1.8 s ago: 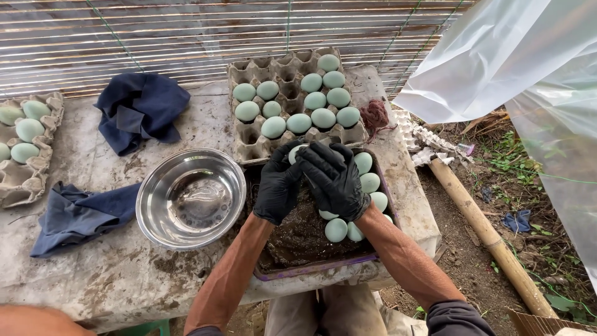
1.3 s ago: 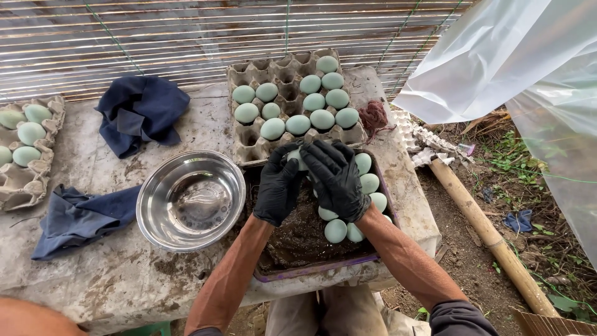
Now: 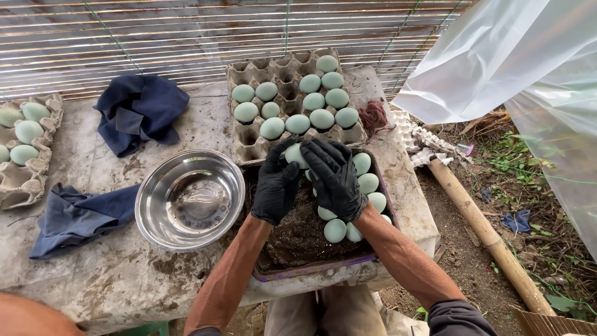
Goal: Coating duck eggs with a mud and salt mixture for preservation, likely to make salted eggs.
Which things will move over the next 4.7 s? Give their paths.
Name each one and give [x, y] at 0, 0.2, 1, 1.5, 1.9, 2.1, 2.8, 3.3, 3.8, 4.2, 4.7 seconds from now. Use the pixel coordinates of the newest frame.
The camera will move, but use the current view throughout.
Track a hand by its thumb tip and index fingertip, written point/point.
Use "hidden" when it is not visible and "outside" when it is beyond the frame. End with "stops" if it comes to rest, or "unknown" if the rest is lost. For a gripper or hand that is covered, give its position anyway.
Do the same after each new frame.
left hand: [299, 158]/[292, 137] [301, 160]/[294, 139] [291, 151]/[298, 139] [289, 152]/[295, 138] [289, 151]/[293, 137] [295, 153]/[299, 141] [295, 154]/[297, 139] [300, 158]/[302, 143] [294, 154]/[299, 140] [287, 151]/[296, 145] [286, 151]/[294, 141]
right hand: [309, 172]/[300, 149] [307, 173]/[297, 150] [304, 186]/[291, 162] [308, 193]/[293, 169] [308, 188]/[293, 166] [305, 193]/[290, 171] [306, 186]/[292, 163] [303, 185]/[290, 166] [305, 190]/[293, 169] [306, 193]/[293, 170] [314, 195]/[295, 172]

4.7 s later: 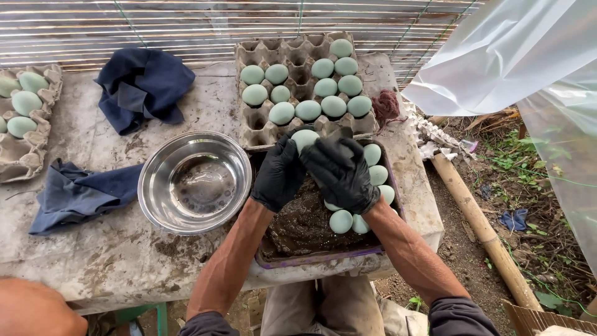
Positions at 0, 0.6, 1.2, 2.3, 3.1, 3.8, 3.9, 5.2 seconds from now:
left hand: [296, 136]/[304, 127] [302, 139]/[307, 124] [310, 145]/[312, 129] [300, 138]/[306, 127] [298, 139]/[303, 127] [299, 136]/[302, 122] [299, 138]/[302, 124] [311, 147]/[311, 126]
right hand: [322, 183]/[305, 159] [318, 175]/[303, 150] [316, 167]/[307, 148] [316, 178]/[304, 152] [320, 173]/[307, 146] [320, 167]/[309, 140] [319, 173]/[306, 147] [319, 172]/[308, 148]

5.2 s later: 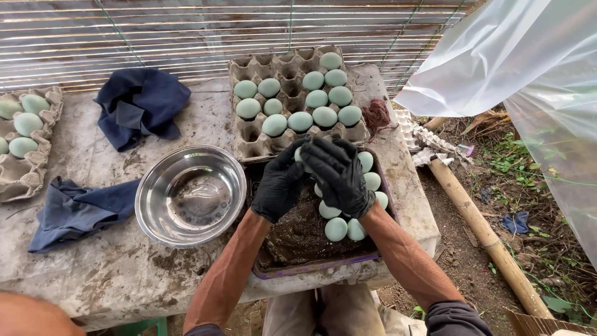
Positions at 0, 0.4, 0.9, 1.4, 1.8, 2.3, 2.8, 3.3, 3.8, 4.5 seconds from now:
left hand: [302, 157]/[303, 137] [300, 154]/[303, 138] [285, 150]/[297, 146] [291, 151]/[298, 139] [289, 150]/[289, 133] [293, 151]/[294, 135] [291, 148]/[294, 134] [285, 147]/[289, 132] [289, 148]/[293, 132] [297, 153]/[302, 136]
right hand: [311, 181]/[300, 158] [314, 177]/[302, 152] [306, 197]/[289, 176] [306, 179]/[298, 155] [310, 179]/[299, 155] [308, 176]/[296, 149] [305, 182]/[294, 159] [305, 189]/[294, 165] [315, 183]/[303, 161] [309, 184]/[296, 162]

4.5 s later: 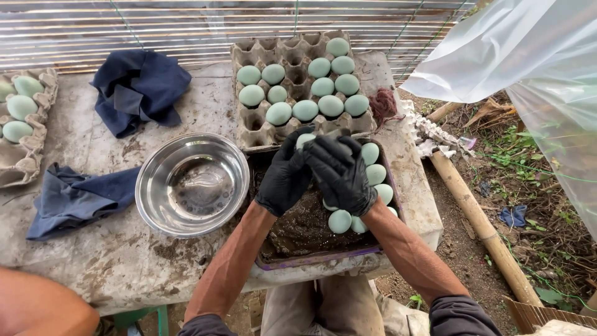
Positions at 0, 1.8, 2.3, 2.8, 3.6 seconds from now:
right hand: [315, 176]/[303, 153] [332, 147]/[318, 141] [319, 161]/[310, 140] [333, 159]/[315, 150] [315, 177]/[300, 154]

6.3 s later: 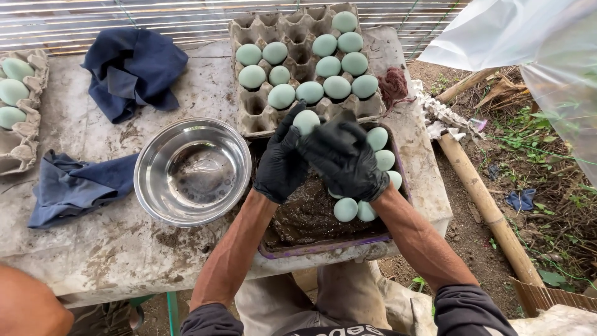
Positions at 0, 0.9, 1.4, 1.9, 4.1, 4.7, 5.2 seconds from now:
pale green duck egg: [306, 124] [311, 132] [311, 127] [314, 135] [313, 130] stops
dark gray sandpaper sheet: [338, 125] [332, 128] [331, 130] [338, 126] [320, 159] [324, 151] [315, 162]
left hand: [298, 124]/[302, 104] [298, 124]/[305, 106] [302, 126]/[305, 110] [304, 126]/[314, 109] stops
right hand: [320, 179]/[300, 155] [318, 156]/[306, 127] [311, 159]/[298, 135] [342, 129]/[339, 102] [340, 173]/[329, 127] [337, 153]/[327, 122] [352, 124]/[345, 135]

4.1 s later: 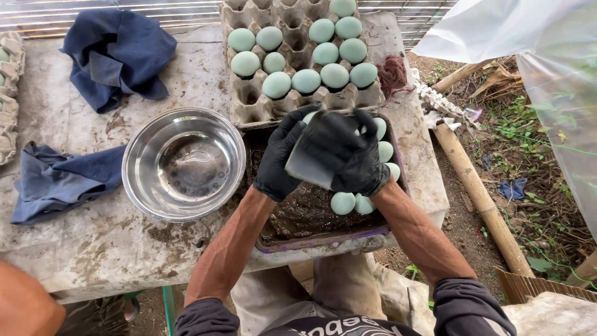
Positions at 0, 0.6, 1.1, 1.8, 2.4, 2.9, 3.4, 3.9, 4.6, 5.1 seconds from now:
dark gray sandpaper sheet: [319, 151] [323, 143] [314, 154] [326, 126] [337, 117] [327, 137] [340, 123] [335, 123] [330, 129] [324, 140]
right hand: [340, 165]/[328, 118] [337, 145]/[327, 113] [353, 115]/[346, 126] [324, 137]/[316, 113] [323, 168]/[302, 140] [319, 162]/[302, 140] [321, 158]/[307, 131] [328, 152]/[314, 118] [325, 149]/[314, 120] [317, 156]/[304, 132]

